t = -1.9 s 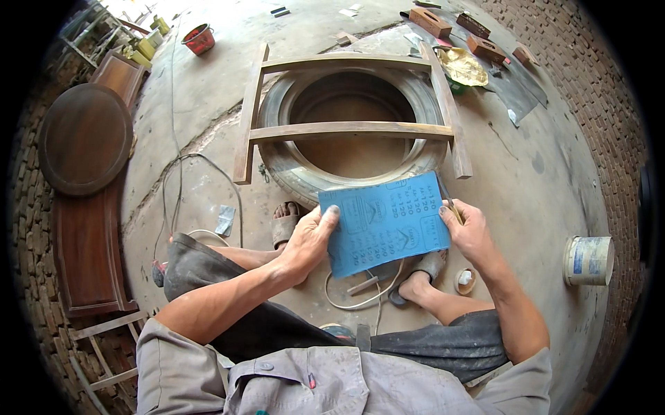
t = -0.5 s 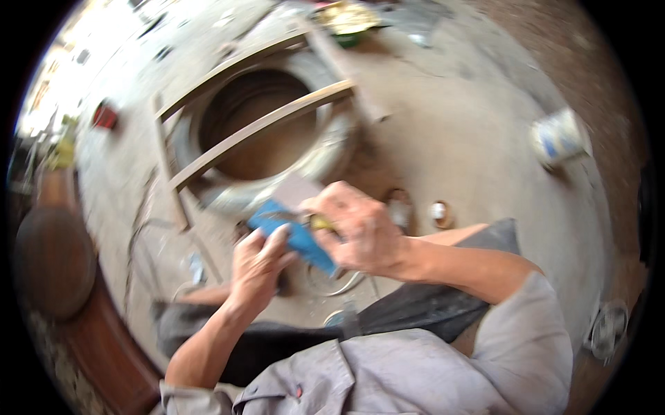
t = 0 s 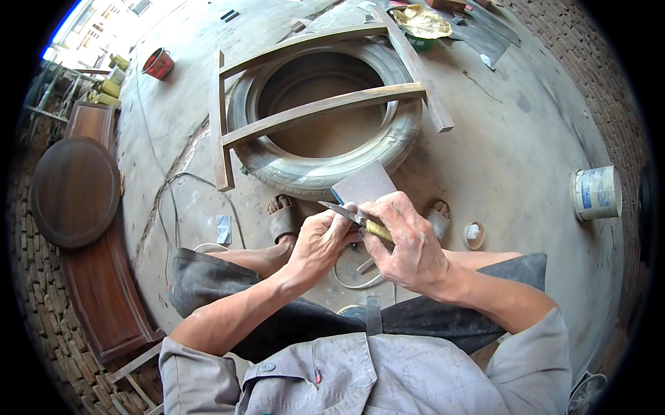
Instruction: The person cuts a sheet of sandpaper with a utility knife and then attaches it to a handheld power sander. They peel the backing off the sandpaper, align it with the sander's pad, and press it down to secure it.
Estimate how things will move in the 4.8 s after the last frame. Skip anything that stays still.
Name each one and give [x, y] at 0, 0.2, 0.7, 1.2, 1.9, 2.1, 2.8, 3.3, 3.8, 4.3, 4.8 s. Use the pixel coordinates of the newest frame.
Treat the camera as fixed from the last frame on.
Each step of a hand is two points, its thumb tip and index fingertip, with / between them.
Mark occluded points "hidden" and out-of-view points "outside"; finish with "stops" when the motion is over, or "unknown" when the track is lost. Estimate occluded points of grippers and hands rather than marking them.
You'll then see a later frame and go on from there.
blue-backed sandpaper sheet: [364, 187] [364, 189] [373, 225] [372, 228] [370, 216] [363, 207] [308, 166] [319, 177] [325, 175] [354, 196] [350, 204]
yellow-handled knife: [361, 221] [358, 223] [416, 172] [410, 177] [420, 170] [411, 181] [400, 189] [397, 225] [403, 222] [427, 218] [422, 231]
left hand: [347, 206]/[367, 219] [345, 207]/[365, 224] [342, 206]/[357, 217] [342, 205]/[352, 223] [366, 229]/[364, 230] [358, 223]/[358, 237] [300, 176]/[318, 180] [306, 182]/[323, 186] [321, 189]/[341, 194] [361, 225]/[379, 222] [358, 234]/[374, 232]
right hand: [372, 236]/[369, 208] [368, 240]/[367, 212] [391, 189]/[401, 187] [396, 190]/[395, 204] [392, 182]/[391, 189] [387, 201]/[389, 212] [403, 200]/[393, 208] [395, 218]/[386, 237] [401, 213]/[389, 231] [419, 216]/[419, 226] [417, 235]/[420, 257]

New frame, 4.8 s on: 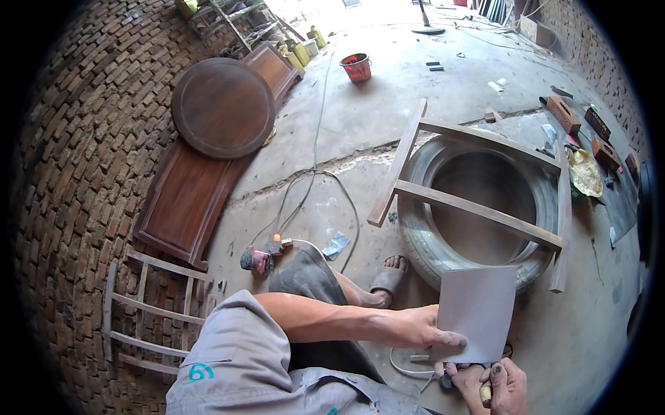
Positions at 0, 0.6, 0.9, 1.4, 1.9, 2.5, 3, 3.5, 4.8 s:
blue-backed sandpaper sheet: [475, 313] [464, 321] [472, 323] [448, 324] [441, 329] [438, 345] [431, 352] [436, 340] [442, 353]
yellow-handled knife: [501, 363] [489, 371] [491, 372] [471, 371] [470, 369] [475, 370] [478, 368] hidden [472, 356]
left hand: [467, 339]/[472, 343] [451, 347]/[456, 351] [453, 347]/[448, 349] [437, 351]/[435, 354] [428, 354]/[424, 356] [423, 363]/[421, 367] [418, 370]/[415, 372] [417, 362]/[415, 364] [447, 365]/[437, 372]
right hand: [497, 364]/[484, 381] [487, 371]/[473, 380] [494, 375]/[486, 375] [479, 373]/[466, 375] [478, 374]/[469, 375] [484, 374]/[475, 377] [487, 371]/[475, 376] [518, 357]/[515, 361] [454, 362]/[459, 349]

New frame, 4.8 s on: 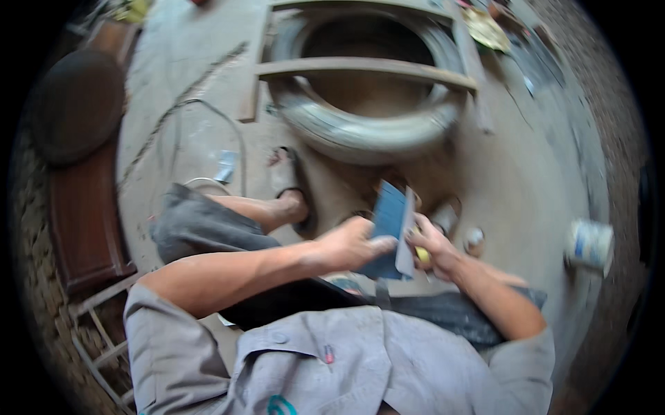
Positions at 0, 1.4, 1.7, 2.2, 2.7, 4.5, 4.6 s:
blue-backed sandpaper sheet: [388, 230] [379, 223] [389, 214] [396, 208] [413, 206] [411, 134] [410, 145]
yellow-handled knife: [421, 220] [462, 171] [462, 171] [462, 171] [462, 171] hidden hidden
blue-backed sandpaper piece: hidden hidden hidden hidden [380, 214] [231, 292] [231, 292]
grey sandpaper piece: [407, 233] [439, 166] [439, 166] [439, 166] hidden hidden hidden
left hand: [400, 241]/[393, 252] [394, 259]/[389, 244] [396, 260]/[395, 234] [404, 238]/[401, 219] [370, 218]/[374, 228] [176, 176]/[155, 150] [151, 195]/[123, 182]
right hand: [406, 235]/[403, 218] [378, 240]/[382, 208] [385, 237]/[375, 223] [402, 225]/[386, 212] [432, 197]/[430, 199] [437, 142]/[442, 158] [433, 148]/[439, 162]

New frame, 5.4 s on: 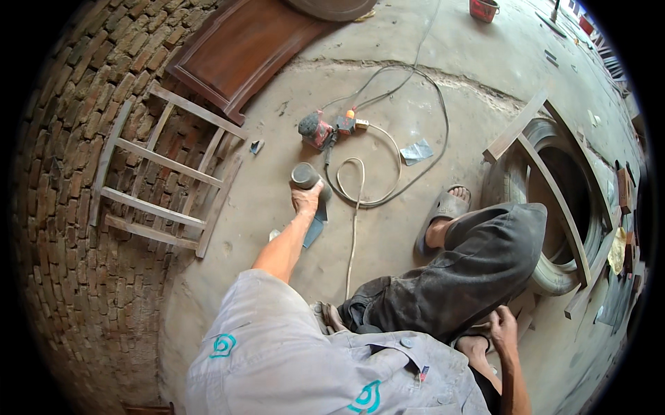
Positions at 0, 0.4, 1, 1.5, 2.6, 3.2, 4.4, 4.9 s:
grey metal thermos: [310, 187] [366, 190] [393, 265] [397, 323] [468, 317] [504, 320] [527, 313] [550, 314]
round thermos lid: [303, 174] [371, 178] [399, 279] [592, 268] [578, 284] stops
left hand: [321, 183]/[299, 176] [389, 205]/[357, 167] [414, 286]/[407, 227] [419, 343]/[411, 308] unknown
right hand: [494, 311]/[492, 306] [450, 257]/[473, 185] [409, 304]/[396, 256] [621, 274]/[603, 234] [596, 284]/[581, 276] [596, 287]/[580, 280] stops

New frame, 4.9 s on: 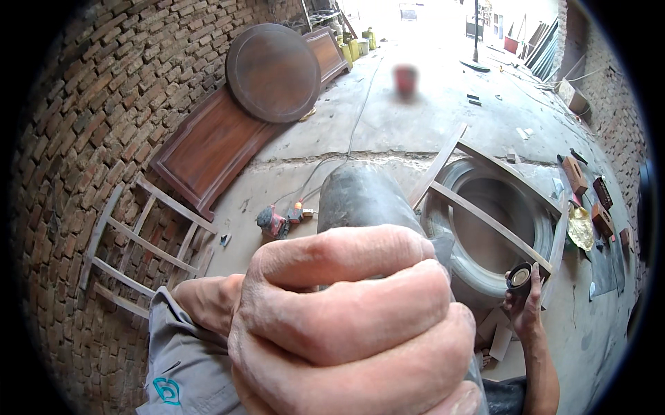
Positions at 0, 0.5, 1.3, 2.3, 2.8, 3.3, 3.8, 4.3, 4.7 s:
grey metal thermos: [380, 265] [406, 273] [414, 258] [438, 250] [465, 253] [466, 278] [465, 261] [473, 255] [486, 256]
left hand: [453, 414]/[456, 359] [482, 409]/[469, 351] [487, 389]/[480, 335] [514, 391]/[524, 333] outside/[550, 362] [527, 370]/[507, 309] [526, 371]/[521, 317] [535, 371]/[540, 320] [536, 373]/[548, 316]

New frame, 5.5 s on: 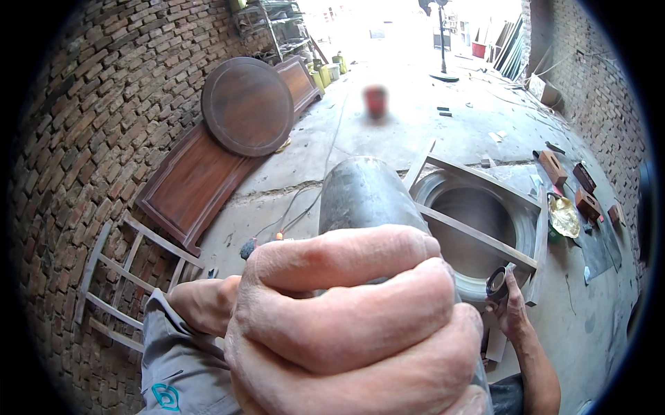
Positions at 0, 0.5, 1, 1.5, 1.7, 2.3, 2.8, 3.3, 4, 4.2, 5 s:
grey metal thermos: [382, 265] [339, 206] [331, 291] [307, 296] [311, 298] [299, 296] [258, 301] [257, 302] [253, 305] [256, 304] [248, 298]
round thermos lid: [498, 282] [494, 279] [345, 271] [315, 278] [320, 275] [295, 290] [246, 296] [243, 297] [237, 300] [241, 299] [240, 295]
left hand: outside/[488, 372] [410, 352]/[388, 289] [350, 319]/[339, 270] [336, 326]/[320, 283] [338, 329]/[324, 287] [320, 309]/[302, 290] [259, 297]/[249, 296] [256, 300]/[244, 302] [252, 303]/[243, 305] [253, 302]/[244, 305] [288, 303]/[278, 303]
right hand: [510, 270]/[499, 279] [511, 271]/[499, 279] [348, 319]/[334, 270] [311, 316]/[328, 278] [332, 312]/[332, 280] [400, 300]/[391, 271] [483, 299]/[498, 271] [450, 249]/[464, 233] [411, 231]/[432, 216] [439, 236]/[449, 228] [477, 255]/[498, 243]

